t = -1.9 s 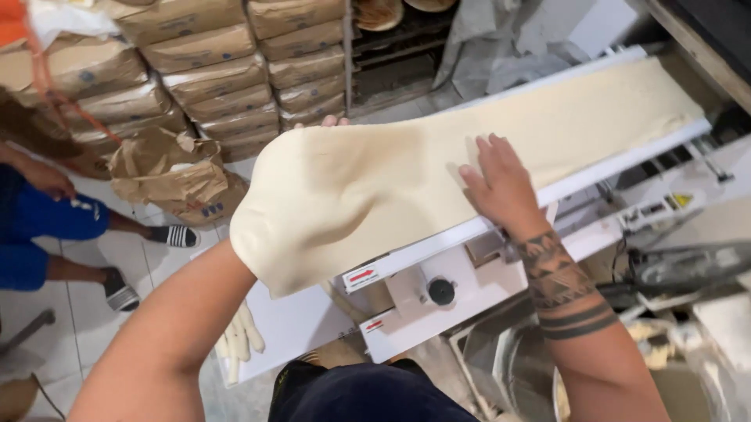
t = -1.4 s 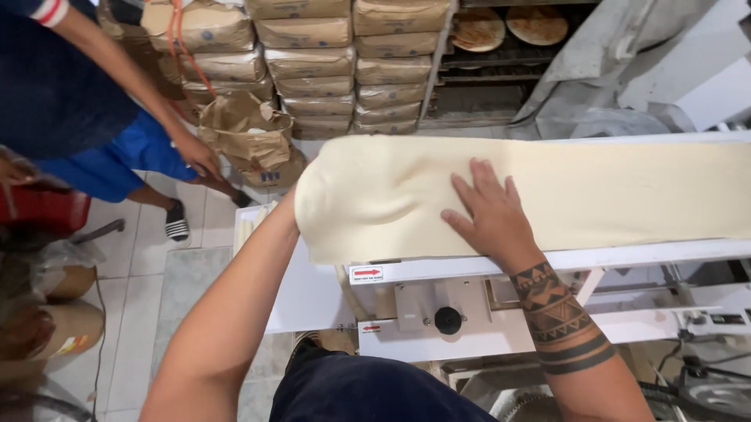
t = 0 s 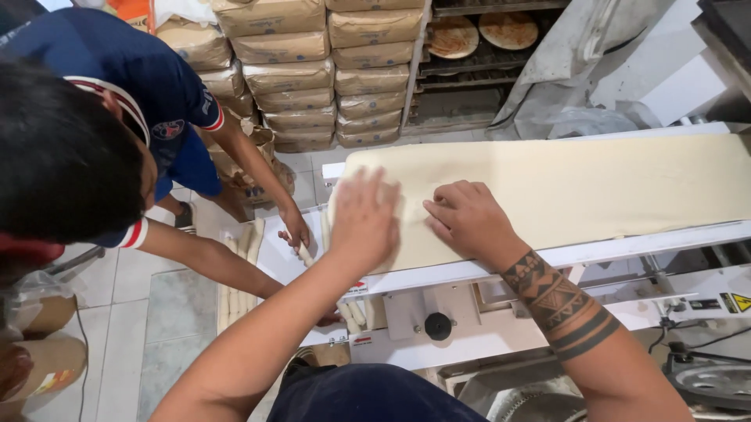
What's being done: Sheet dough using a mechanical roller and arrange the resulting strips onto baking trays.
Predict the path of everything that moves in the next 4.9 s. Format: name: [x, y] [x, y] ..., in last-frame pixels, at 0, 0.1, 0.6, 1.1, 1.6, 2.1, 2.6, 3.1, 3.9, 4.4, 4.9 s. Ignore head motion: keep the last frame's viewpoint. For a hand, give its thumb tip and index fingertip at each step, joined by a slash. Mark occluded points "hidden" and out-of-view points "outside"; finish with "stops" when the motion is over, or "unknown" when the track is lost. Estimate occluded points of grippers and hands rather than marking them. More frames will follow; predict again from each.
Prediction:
long dough sheet: [528, 193] [534, 195] [562, 211] [593, 191] [593, 189] [601, 188] [608, 185] [639, 155] [651, 133] [661, 125] [648, 143]
left hand: [390, 219]/[395, 179] [419, 239]/[423, 202] [443, 233]/[434, 209] [460, 231]/[445, 211] [495, 221]/[481, 197] [501, 223]/[492, 197] [516, 215]/[514, 195] [601, 201]/[607, 175] [661, 150]/[650, 133] [624, 165]/[619, 140] [565, 171]/[568, 147]
right hand: [426, 222]/[430, 208] [432, 234]/[434, 212] [442, 228]/[455, 202] [496, 215]/[507, 196] [555, 185]/[580, 180] [500, 199]/[514, 191] [583, 170]/[610, 167] [614, 145]/[642, 145] [718, 102]/[740, 107] [636, 124]/[648, 112] [627, 143]/[637, 132]

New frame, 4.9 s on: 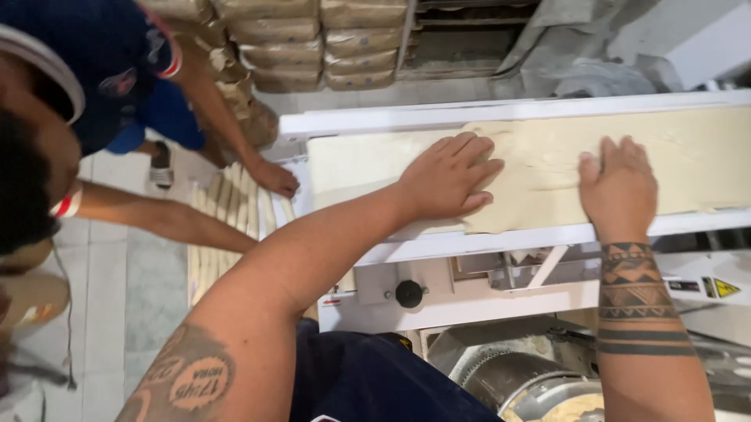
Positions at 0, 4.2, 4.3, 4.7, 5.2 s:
bunch of dough strips: hidden [242, 235] [242, 235] [242, 235] [122, 209]
left hand: [493, 200]/[503, 163] [1, 420]/[19, 416] outside/[14, 391] [57, 300]/[63, 303] [100, 247]/[109, 260]
right hand: [587, 158]/[605, 141] [129, 300]/[139, 291] [44, 335]/[57, 321] outside/[20, 317] [125, 235]/[145, 240]

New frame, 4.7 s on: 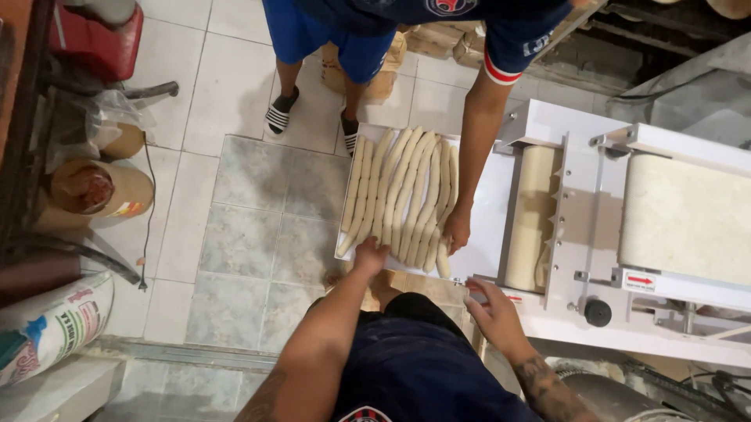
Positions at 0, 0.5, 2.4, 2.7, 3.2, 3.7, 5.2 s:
bunch of dough strips: [420, 197] [439, 163] hidden hidden hidden hidden hidden
left hand: [386, 245]/[377, 247] [408, 196]/[402, 209] unknown
right hand: [468, 296]/[471, 277] [457, 196]/[459, 204] unknown

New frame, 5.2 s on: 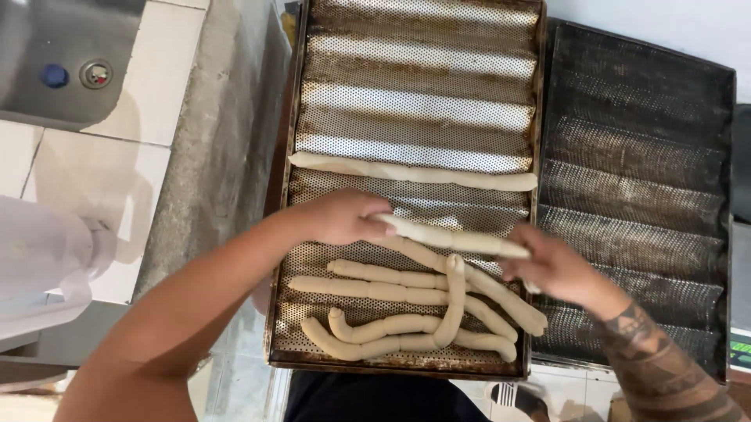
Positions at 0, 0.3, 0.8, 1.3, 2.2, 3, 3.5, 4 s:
dough strip: [452, 239] [430, 149] [428, 124] [416, 121] stops
dough strip: [422, 342] [422, 342] [422, 342] [449, 353] [450, 88] [434, 80] [422, 74] [422, 74]
left hand: [386, 238]/[388, 220] [364, 154]/[371, 137] [366, 151]/[370, 138] [408, 373]/[420, 320] [366, 78]/[364, 79] [364, 86]/[380, 66] [360, 91]/[359, 64] [388, 278]/[399, 245]
right hand: [504, 271]/[506, 258] [506, 185]/[503, 161] [502, 168]/[497, 147] [486, 350]/[481, 344] [588, 90]/[588, 87] [506, 100]/[498, 81] [491, 120]/[493, 84] [485, 313]/[494, 287]

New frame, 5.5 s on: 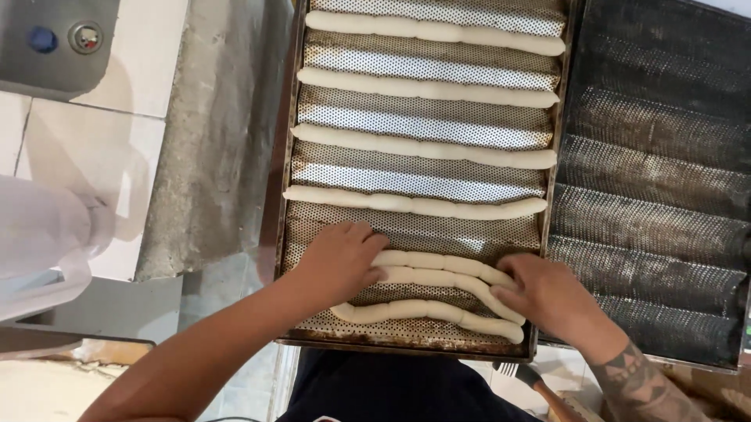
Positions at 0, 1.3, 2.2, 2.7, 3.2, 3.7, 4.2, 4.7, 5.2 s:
dough strip: [437, 261] outside outside stops
dough strip: [422, 277] [422, 277] [422, 277] [415, 268] [420, 257] [412, 259] [407, 278] stops
dough strip: [425, 309] [425, 309] [425, 309] [425, 309] [425, 309] [425, 309] [429, 295] [442, 321] [413, 304]
left hand: [381, 272]/[381, 243] outside [415, 146]/[410, 138] [341, 269]/[343, 248] [334, 254]/[343, 233] [325, 245]/[330, 230] [371, 295]/[364, 268] [353, 274]/[355, 272] [339, 276]/[348, 259]
right hand: [494, 288]/[500, 270] [528, 3]/[525, 1] [513, 123]/[521, 114] [490, 305]/[497, 287] [502, 277]/[493, 247] [509, 270]/[508, 253] [489, 295]/[494, 273] [506, 313]/[503, 300] [517, 293]/[506, 278]

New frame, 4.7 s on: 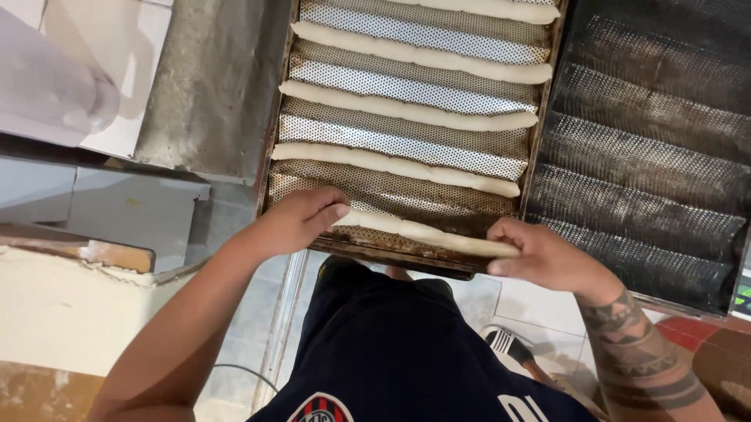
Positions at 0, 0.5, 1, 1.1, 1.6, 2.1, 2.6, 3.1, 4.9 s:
dough strip: [408, 111] [408, 111] [408, 111] [408, 111] [408, 111] [377, 111] [374, 116] [390, 123] [390, 123]
dough strip: [417, 232] [394, 226] [398, 221] [393, 221] [377, 218] [382, 227] stops
perforated silver baking tray: [419, 68] [419, 68] [419, 68] [419, 68] [419, 68] [419, 68] [419, 68] [419, 68] [530, 240]
left hand: [342, 208]/[345, 210] [330, 215]/[341, 200] [328, 207]/[338, 194] [332, 216]/[337, 197] [328, 235]/[322, 194] [434, 139]/[444, 118] [459, 164]/[458, 125] [463, 171]/[473, 130] [344, 192]/[334, 182]
right hand: [491, 261]/[491, 250] [506, 247]/[496, 231] [511, 237]/[499, 228] [502, 239]/[491, 228] [435, 234]/[457, 208] [481, 132]/[484, 125] [466, 133]/[479, 122] [492, 44]/[524, 22] outside/[515, 402]

